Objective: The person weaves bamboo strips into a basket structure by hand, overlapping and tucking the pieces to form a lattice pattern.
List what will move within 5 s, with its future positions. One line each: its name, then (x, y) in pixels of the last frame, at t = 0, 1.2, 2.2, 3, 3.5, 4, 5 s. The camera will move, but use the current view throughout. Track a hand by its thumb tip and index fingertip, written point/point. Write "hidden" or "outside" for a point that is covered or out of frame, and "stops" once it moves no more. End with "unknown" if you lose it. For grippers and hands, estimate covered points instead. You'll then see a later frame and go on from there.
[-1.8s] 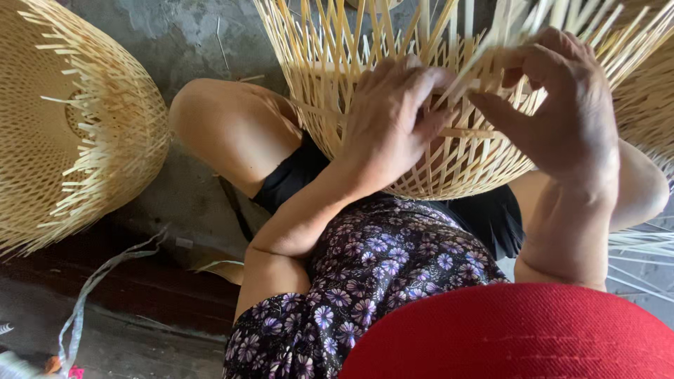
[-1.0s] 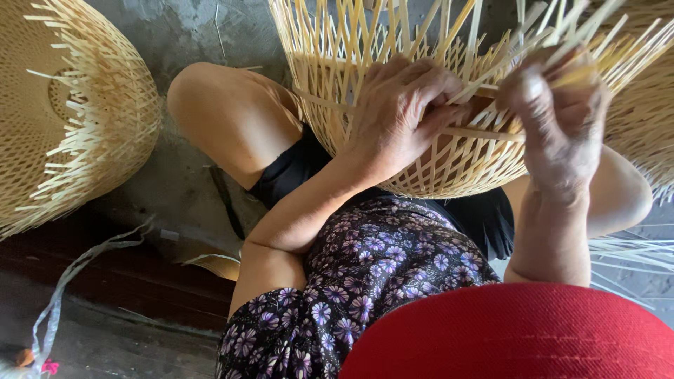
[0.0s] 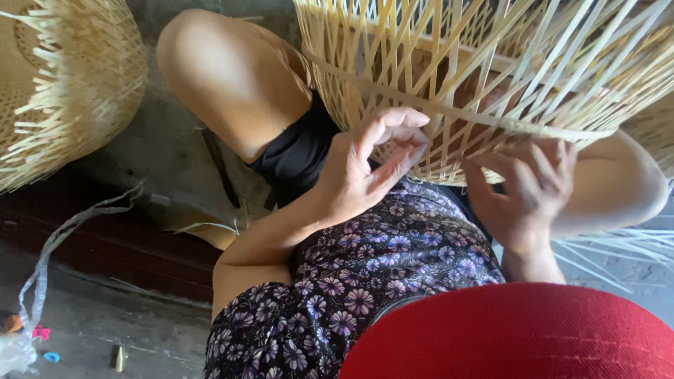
partly woven bamboo basket on a mold: (474, 74) (454, 69) (474, 56) (470, 57) (484, 62) (486, 60) (477, 60)
left hand: (420, 150)/(418, 115) (388, 157)/(386, 127) (463, 78)/(460, 71) (454, 89)/(451, 82) (414, 89)/(399, 41) (416, 100)/outside outside
right hand: (475, 157)/(485, 163) (440, 129)/(428, 129) (513, 61)/(544, 34) (462, 64)/(487, 43) (569, 102)/outside (553, 139)/outside (593, 126)/(667, 82)

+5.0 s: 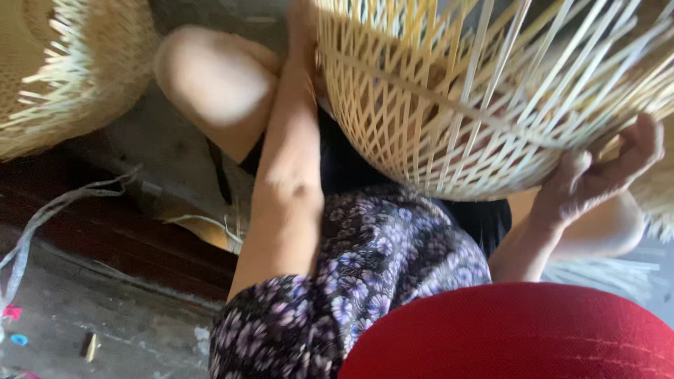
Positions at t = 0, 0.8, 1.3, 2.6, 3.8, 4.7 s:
partly woven bamboo basket on a mold: (469, 89) (455, 91) (474, 94) (497, 101) (501, 91) (487, 92)
left hand: outside outside (486, 118)/(502, 92) (490, 105)/(539, 52) (501, 120)/(505, 118) (477, 125)/(488, 119)
right hand: (573, 156)/(637, 121) (591, 149)/(625, 116) (603, 149)/(651, 137) (524, 113)/(562, 91) (507, 121)/(537, 99) (482, 119)/(507, 86)

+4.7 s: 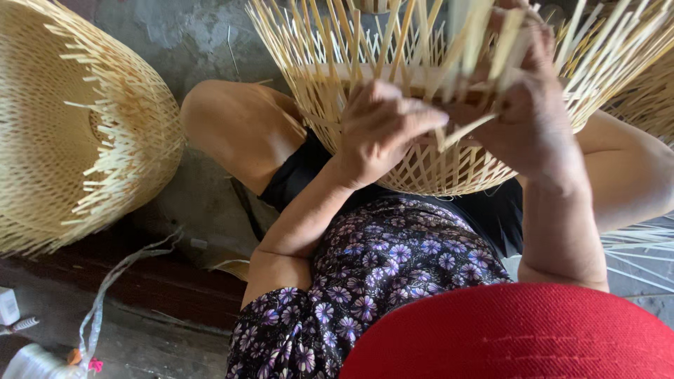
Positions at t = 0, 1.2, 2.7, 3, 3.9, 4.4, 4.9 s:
partly woven bamboo basket on a mold: (437, 89) (443, 89) (457, 103) (457, 99) (452, 94) (446, 98) (453, 70)
left hand: (440, 120)/(443, 113) (409, 138)/(390, 106) (402, 146)/(362, 67) (410, 134)/(368, 56) (444, 174)/(429, 114) (281, 48)/(281, 37) (298, 16)/(314, 11)
right hand: (440, 113)/(450, 81) (542, 135)/(647, 86) (596, 151)/(672, 89) (590, 146)/(668, 86) (592, 132)/(659, 76) (583, 135)/(658, 95) (623, 67)/outside

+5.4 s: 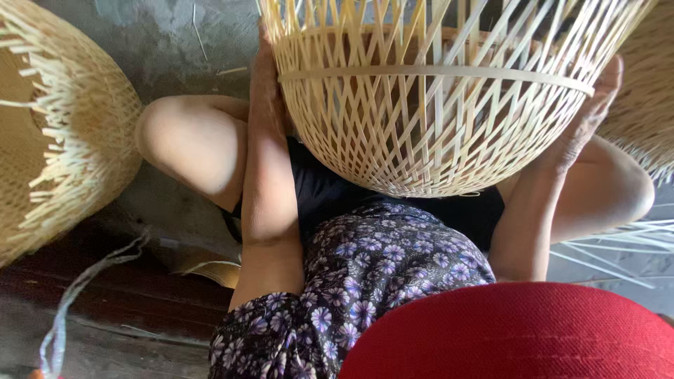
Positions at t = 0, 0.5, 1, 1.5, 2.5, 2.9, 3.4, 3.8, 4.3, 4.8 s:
partly woven bamboo basket on a mold: (437, 89) (428, 107) (445, 100) (450, 98) (446, 98) (456, 94) (445, 93) (441, 92) (436, 93) (429, 91)
left hand: (259, 25)/(282, 28) (427, 178)/(409, 108) (449, 213)/(436, 133) (470, 63)/(479, 8) (477, 63)/(471, 46) (494, 55)/(480, 47) (486, 49)/(484, 40) (465, 22)/outside (460, 54)/(458, 34) (426, 11)/outside
right hand: (606, 92)/(628, 57) (580, 105)/(590, 77) (576, 109)/(588, 83) (604, 94)/(619, 85) (471, 78)/(500, 64) (489, 64)/(515, 52) (470, 72)/(505, 63) (508, 54)/(516, 46) (468, 56)/(472, 40) (431, 79)/(455, 45)

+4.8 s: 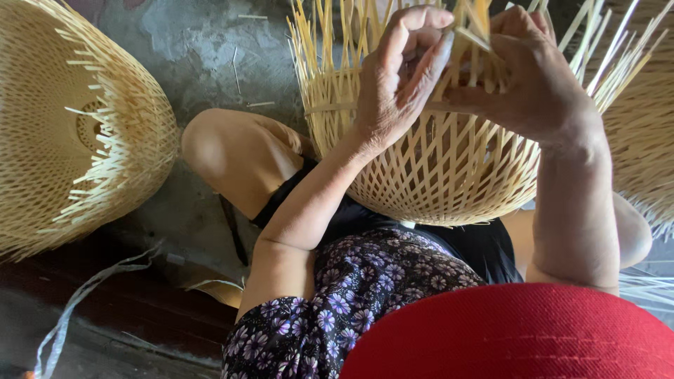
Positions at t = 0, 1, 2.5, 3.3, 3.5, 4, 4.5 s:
partly woven bamboo basket on a mold: (442, 114) (435, 118) (456, 114) (449, 103) (453, 108) (447, 111) (440, 111)
left hand: (444, 44)/(442, 22) (409, 155)/(400, 115) (445, 178)/(440, 168) (453, 176)/(466, 149) (433, 103)/(435, 79) (453, 79)/(446, 65) (457, 82)/(437, 72)
right hand: (445, 104)/(468, 75) (472, 103)/(475, 94) (518, 150)/(526, 159) (509, 122)/(513, 119) (540, 105)/(541, 102) (484, 73)/(499, 55) (476, 62)/(488, 50)

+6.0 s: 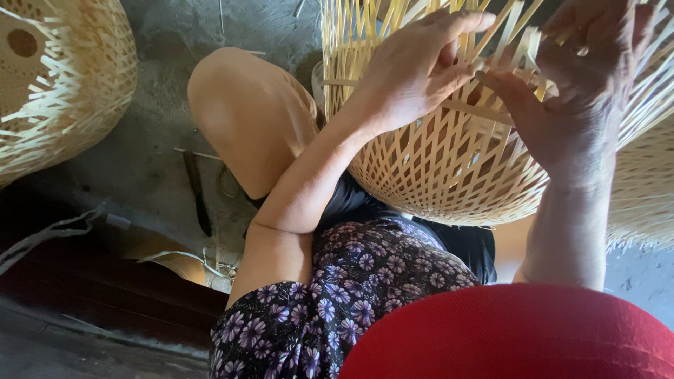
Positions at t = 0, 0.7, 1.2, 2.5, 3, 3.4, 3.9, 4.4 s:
partly woven bamboo basket on a mold: (463, 111) (460, 113) (461, 113) (472, 112) (493, 119) (493, 122) (477, 107) (468, 98)
left hand: (467, 67)/(479, 20) (464, 57)/(479, 23) (488, 66)/(488, 51) (439, 98)/(428, 48) (428, 120)/(415, 17) (427, 108)/(412, 17) (329, 6)/outside (331, 24)/(343, 36)
right hand: (496, 99)/(541, 84) (484, 77)/(501, 71) (501, 79)/(507, 64) (560, 108)/outside (556, 168)/(650, 122) (569, 158)/(633, 118) (573, 146)/(643, 106) (609, 133)/(636, 126)

